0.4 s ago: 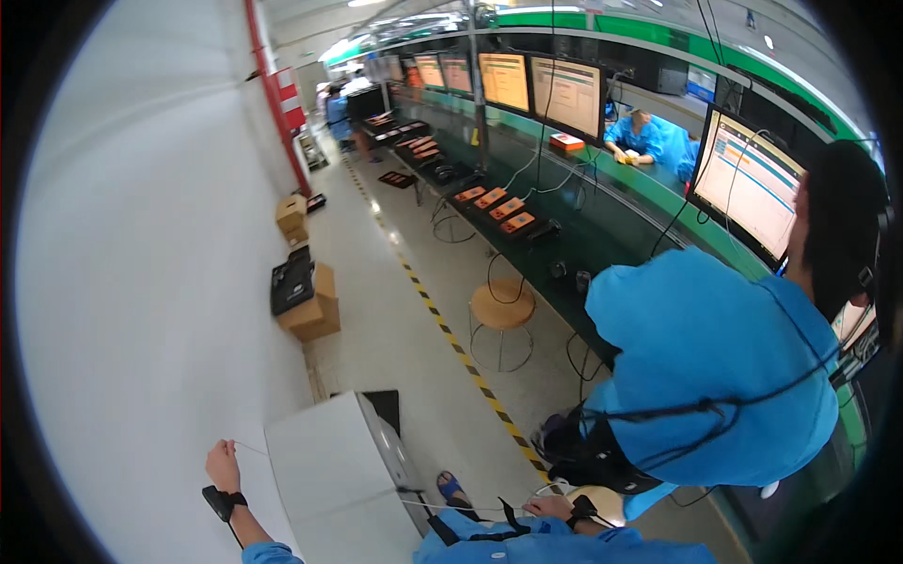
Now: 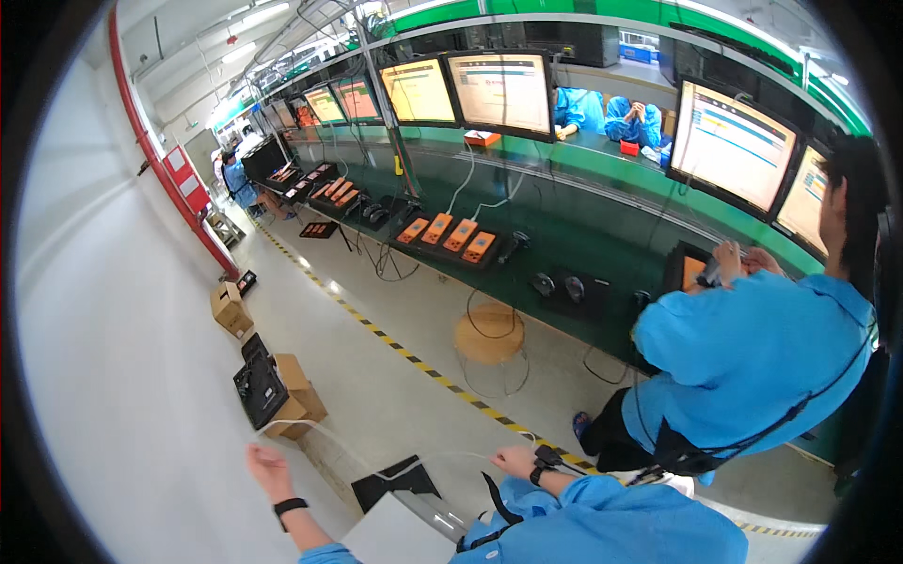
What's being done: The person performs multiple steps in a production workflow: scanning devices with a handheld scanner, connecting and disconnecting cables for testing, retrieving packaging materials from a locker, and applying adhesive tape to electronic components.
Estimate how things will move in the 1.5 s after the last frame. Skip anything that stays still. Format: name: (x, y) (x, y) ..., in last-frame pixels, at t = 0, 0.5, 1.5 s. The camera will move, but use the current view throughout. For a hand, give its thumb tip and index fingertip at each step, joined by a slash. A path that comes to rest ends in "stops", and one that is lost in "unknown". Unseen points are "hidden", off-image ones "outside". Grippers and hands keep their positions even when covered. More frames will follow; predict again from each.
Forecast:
white cable: (392, 475) (386, 411) (280, 288)
left hand: (249, 447)/(256, 453) (273, 467)/(274, 474) (201, 359)/(201, 365)
right hand: (488, 462)/(500, 464) (477, 352)/(486, 352) (335, 242)/(341, 238)

